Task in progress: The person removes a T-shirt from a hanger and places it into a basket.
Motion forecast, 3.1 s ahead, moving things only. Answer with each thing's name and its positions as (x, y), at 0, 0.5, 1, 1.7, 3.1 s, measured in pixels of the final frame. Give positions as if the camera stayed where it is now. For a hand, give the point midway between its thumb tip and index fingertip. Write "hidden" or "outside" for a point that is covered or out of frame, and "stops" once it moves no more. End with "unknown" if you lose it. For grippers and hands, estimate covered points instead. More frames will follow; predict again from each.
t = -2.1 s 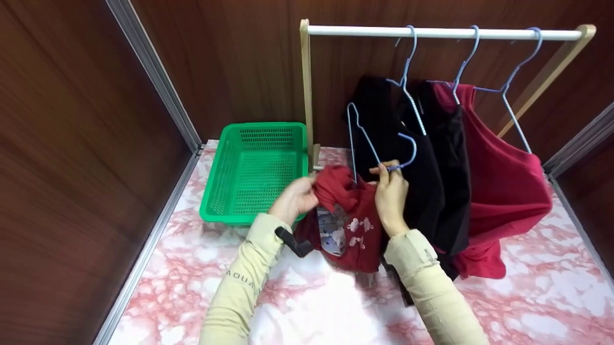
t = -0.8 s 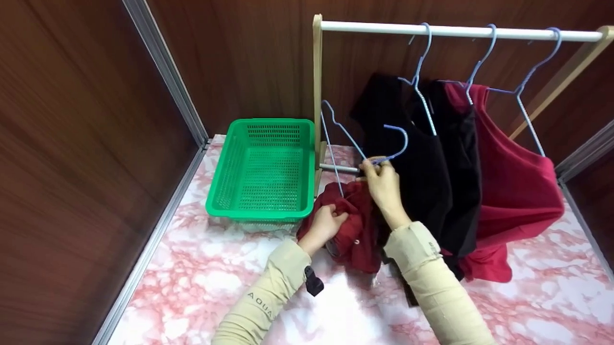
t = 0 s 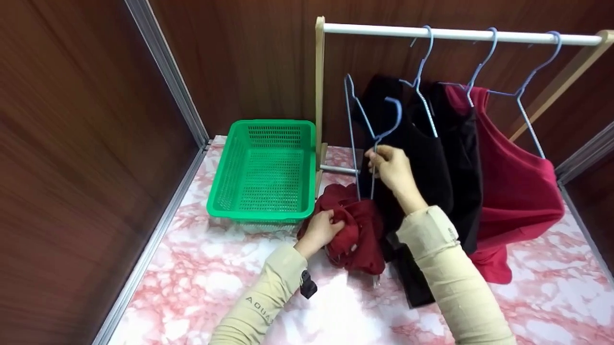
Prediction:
blue wire hanger: (365, 142) (359, 136) (362, 133) (366, 125) (353, 125)
right hand: (373, 152) (366, 136) (366, 117) (367, 94) (351, 93)

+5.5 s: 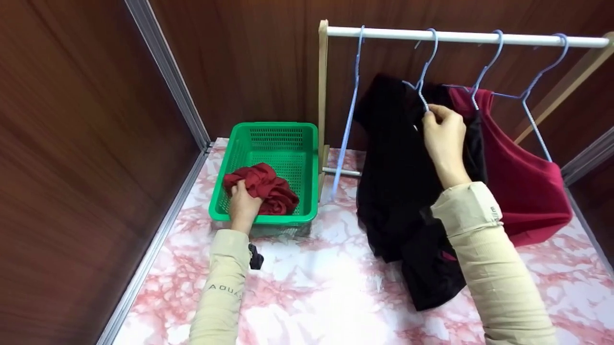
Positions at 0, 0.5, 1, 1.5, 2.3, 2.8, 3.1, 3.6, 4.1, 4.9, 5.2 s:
black T-shirt: (398, 168) (398, 168) (398, 168) (398, 168) (397, 167) (395, 162) (392, 155) (388, 142) (389, 143) (387, 164) (385, 174)
blue wire hanger: hidden (420, 96) (420, 97) (421, 97) (419, 96) (419, 93) (420, 89) (426, 85) (431, 97) (425, 141) (423, 153)

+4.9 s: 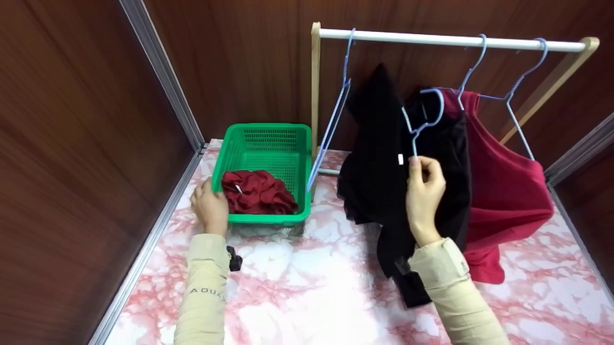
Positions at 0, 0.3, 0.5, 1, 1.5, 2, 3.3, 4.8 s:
black T-shirt: (378, 163) (376, 172) (374, 179) (371, 190) (373, 201) (372, 206) (371, 204) (377, 208)
blue wire hanger: (414, 140) (412, 152) (408, 161) (395, 181) (394, 190) (389, 192) (393, 200) (402, 166)
left hand: (223, 182) (264, 174) (299, 171) (363, 156) (376, 157) (375, 164) (325, 148) (340, 168)
right hand: (417, 156) (414, 167) (412, 176) (399, 195) (401, 204) (395, 189) (408, 202) (420, 180)

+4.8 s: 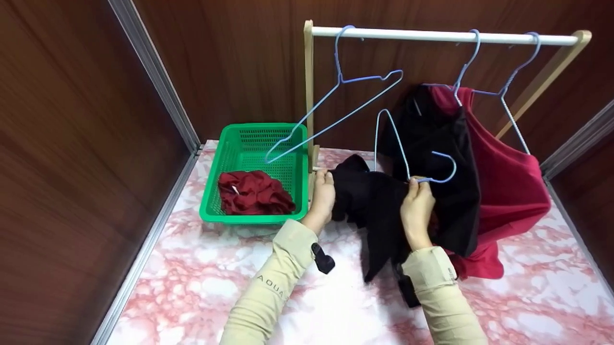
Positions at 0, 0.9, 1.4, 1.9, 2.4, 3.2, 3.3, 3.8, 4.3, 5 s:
black T-shirt: (374, 206) (368, 222) (364, 222) (360, 230) (357, 233) (358, 236) (358, 236) (356, 239) (353, 234) (343, 198)
blue wire hanger: (398, 163) (386, 158) (377, 153) (392, 143) (405, 132) (409, 118) (407, 119) (399, 117) (403, 119) (400, 126)
left hand: (337, 167) (366, 217) (353, 213) (351, 219) (351, 219) (347, 225) (345, 223) (344, 228) (341, 223) (329, 196)
right hand: (417, 177) (407, 171) (402, 165) (412, 148) (412, 129) (410, 90) (410, 87) (404, 78) (406, 81) (404, 90)

